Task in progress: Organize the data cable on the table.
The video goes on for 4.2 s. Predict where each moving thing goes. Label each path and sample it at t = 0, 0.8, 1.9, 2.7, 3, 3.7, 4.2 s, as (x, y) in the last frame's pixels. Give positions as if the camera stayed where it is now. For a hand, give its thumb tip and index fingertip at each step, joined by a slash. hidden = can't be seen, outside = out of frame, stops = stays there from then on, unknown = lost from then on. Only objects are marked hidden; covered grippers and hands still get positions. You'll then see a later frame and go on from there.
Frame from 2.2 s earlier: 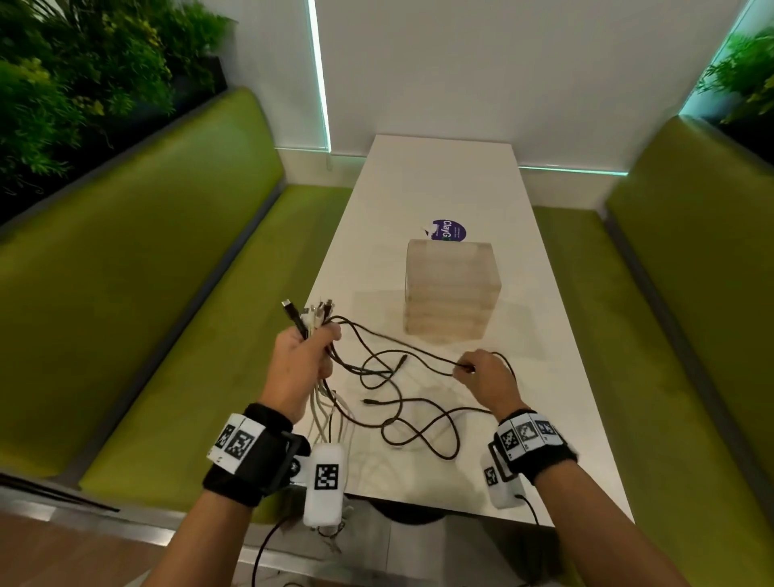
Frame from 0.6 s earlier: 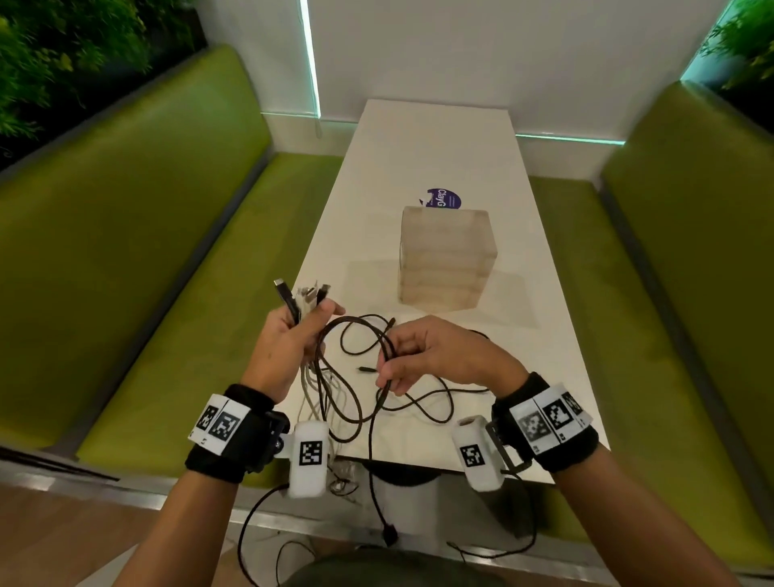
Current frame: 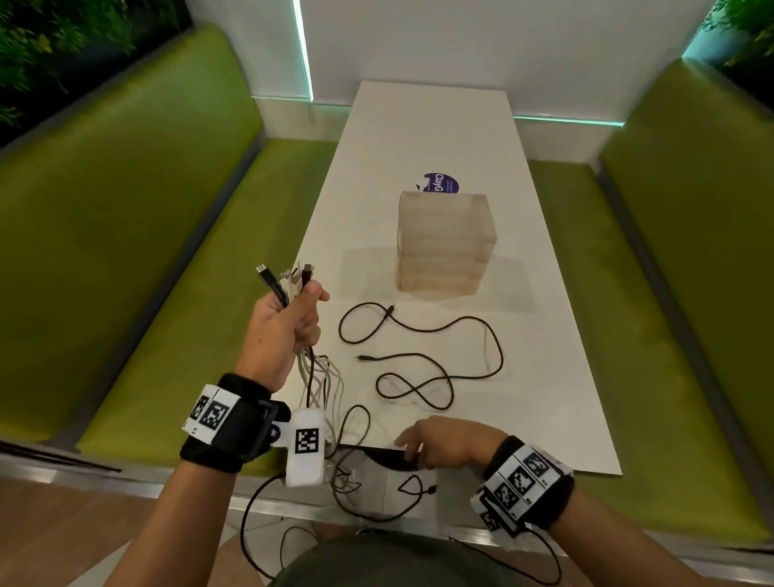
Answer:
bundle of black and white data cables: (310, 361) (322, 350) (346, 343) (317, 351) (353, 352) (332, 355) (299, 352)
black data cable: (423, 355) (410, 341) (402, 343) (402, 327) (418, 352) (397, 340) (376, 315)
left hand: (315, 282)/(320, 300) (327, 288)/(338, 303) (350, 288)/(367, 284) (327, 290)/(337, 298) (389, 306)/(389, 323) (365, 307)/(354, 330) (297, 290)/(293, 303)
right hand: (424, 460)/(398, 450) (414, 329)/(415, 331) (375, 317)/(379, 328) (428, 313)/(420, 334) (392, 307)/(390, 324) (407, 352)/(403, 363) (421, 360)/(424, 369)

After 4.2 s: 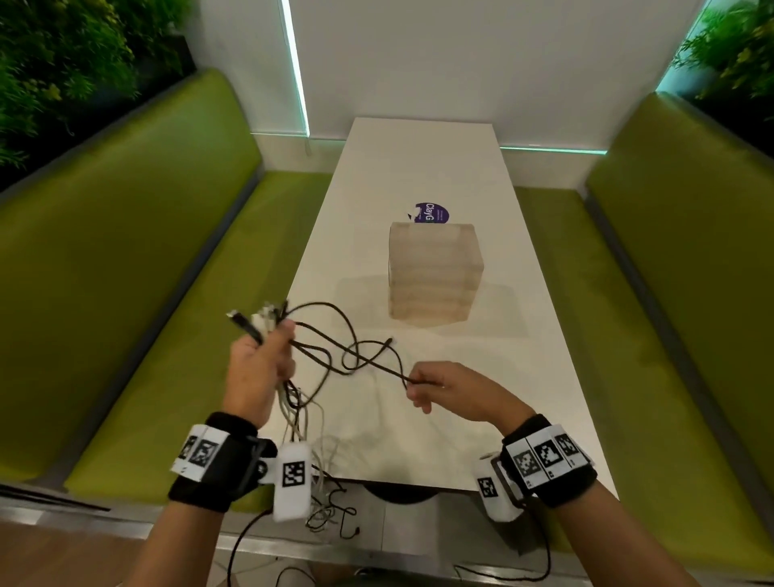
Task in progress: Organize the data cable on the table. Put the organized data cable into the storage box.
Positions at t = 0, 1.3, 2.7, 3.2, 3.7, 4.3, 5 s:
bundle of black and white data cables: (288, 385) (308, 405) (357, 374) (403, 278) (399, 268) (353, 297) (369, 270)
black data cable: (351, 353) (367, 394) hidden hidden hidden hidden hidden
left hand: (286, 322)/(282, 336) (340, 354)/(338, 370) (372, 297)/(382, 319) (365, 148)/(457, 192) (423, 178)/(432, 213) (411, 227)/(404, 260) (365, 196)/(383, 203)
right hand: (410, 389)/(414, 398) (392, 474)/(387, 473) (376, 366)/(380, 314) (411, 210)/(404, 209) (413, 155)/(419, 171) (406, 246)/(423, 232) (381, 252)/(395, 272)

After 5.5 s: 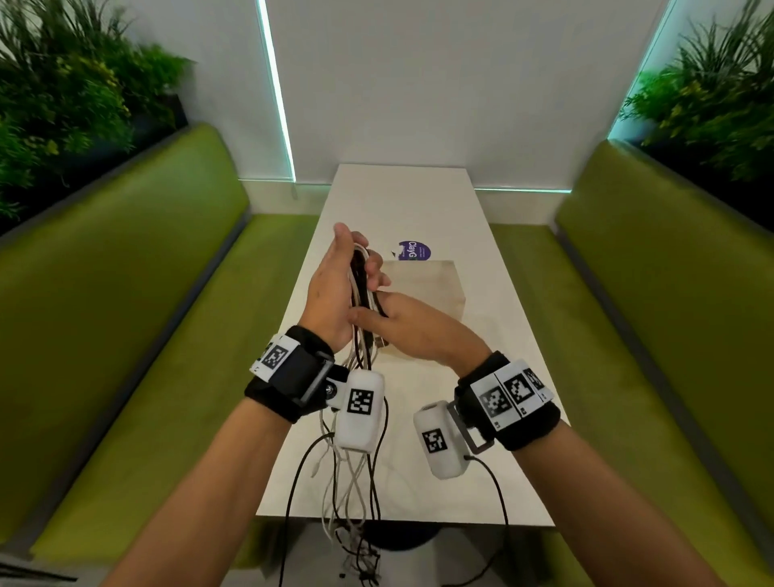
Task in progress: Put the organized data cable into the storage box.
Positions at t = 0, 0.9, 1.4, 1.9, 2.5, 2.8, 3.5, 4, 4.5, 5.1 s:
bundle of black and white data cables: (363, 312) (412, 304) (426, 289) (388, 367) (391, 367) (394, 372) (403, 304) (373, 327) (374, 327) (378, 342)
left hand: (346, 226)/(370, 248) (411, 318)/(421, 324) (391, 318)/(387, 361) (345, 271)/(426, 373) (410, 373)/(411, 385) (411, 380)/(402, 391) (405, 344)/(399, 361) (343, 280)/(361, 281) (404, 309)/(371, 270) (400, 306)/(391, 304)
right hand: (350, 311)/(353, 316) (412, 264)/(404, 293) (416, 273)/(419, 285) (415, 363)/(415, 364) (406, 364)/(406, 361) (403, 383)/(410, 364) (428, 293)/(452, 295) (347, 350)/(365, 337) (358, 358)/(360, 354) (352, 369)/(349, 384)

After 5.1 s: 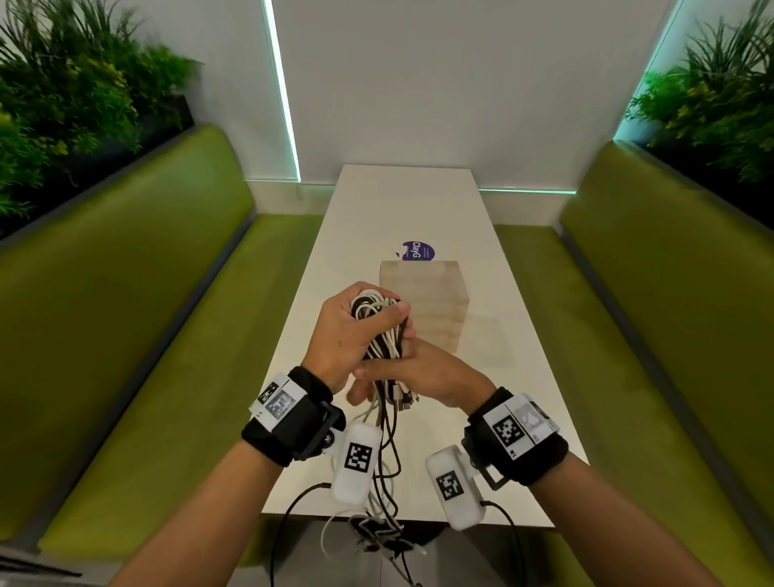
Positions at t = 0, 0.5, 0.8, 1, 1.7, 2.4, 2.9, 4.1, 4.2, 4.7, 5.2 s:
bundle of black and white data cables: (382, 341) (401, 327) (427, 294) (452, 268) (410, 323) (405, 395) (409, 320) (387, 323) (386, 321) (382, 342) (431, 293)
left hand: (405, 305)/(395, 303) (403, 319)/(367, 272) (422, 344)/(411, 302) (416, 348)/(425, 361) (401, 347)/(406, 362) (426, 405)/(424, 415) (414, 365)/(414, 381) (346, 271)/(385, 277) (406, 301)/(388, 288) (403, 326)/(401, 319) (432, 379)/(429, 351)
right hand: (356, 368)/(353, 383) (372, 330)/(377, 353) (401, 282)/(400, 305) (426, 248)/(423, 267) (415, 370)/(421, 350) (417, 421)/(429, 402) (418, 321)/(424, 304) (374, 349)/(378, 350) (376, 355)/(371, 346) (352, 373)/(363, 386) (400, 304)/(401, 320)

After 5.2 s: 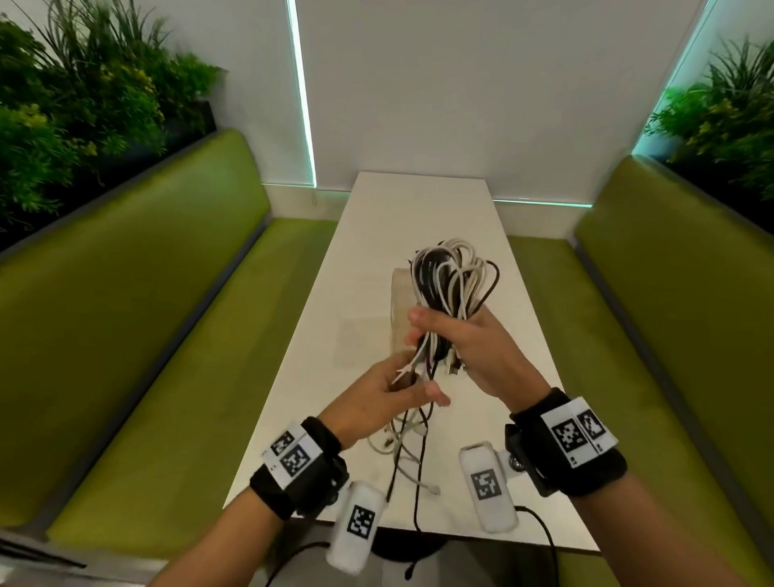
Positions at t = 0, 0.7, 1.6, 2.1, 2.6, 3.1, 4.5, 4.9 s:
bundle of black and white data cables: (445, 303) (451, 322) (421, 395) (429, 385) (437, 316) (414, 320) (415, 344) (406, 347)
left hand: (443, 389)/(441, 361) (414, 350)/(421, 382) (457, 376)/(455, 392) (449, 404)/(450, 394) (417, 357)/(416, 381) (357, 291)/(380, 301) (396, 297)/(405, 297) (429, 332)/(412, 311)
right hand: (414, 312)/(414, 329) (442, 365)/(437, 343) (441, 373)/(435, 370) (435, 394)/(431, 371) (445, 316)/(454, 300) (392, 342)/(401, 340) (384, 368)/(377, 341) (378, 380)/(369, 340)

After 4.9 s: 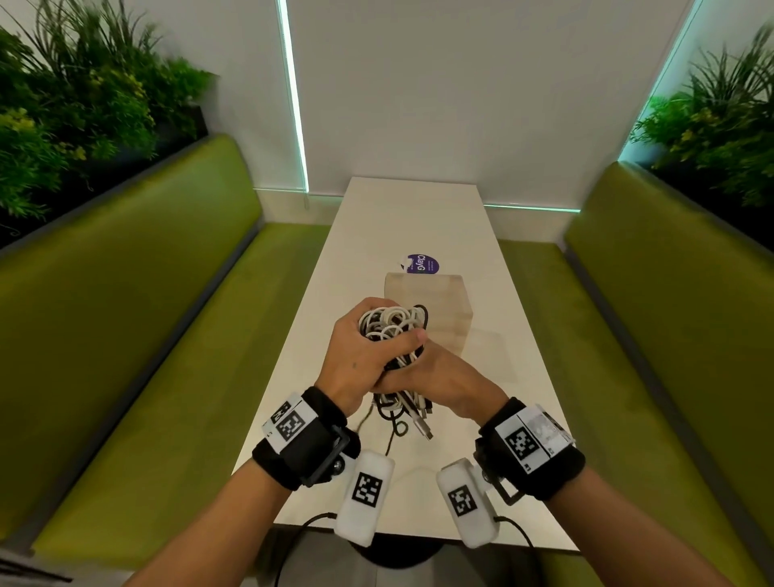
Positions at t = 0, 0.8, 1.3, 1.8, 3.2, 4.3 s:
bundle of black and white data cables: (399, 351) (462, 295) (427, 333) (441, 314) (397, 352) (422, 343)
left hand: (421, 335)/(404, 315) (400, 352)/(405, 375) (397, 327)/(390, 306) (397, 333)/(389, 292) (414, 327)/(406, 294) (391, 347)/(374, 319)
right hand: (372, 384)/(362, 344) (432, 315)/(436, 315) (399, 358)/(392, 331) (408, 329)/(407, 307) (374, 380)/(365, 355) (394, 368)/(387, 348)

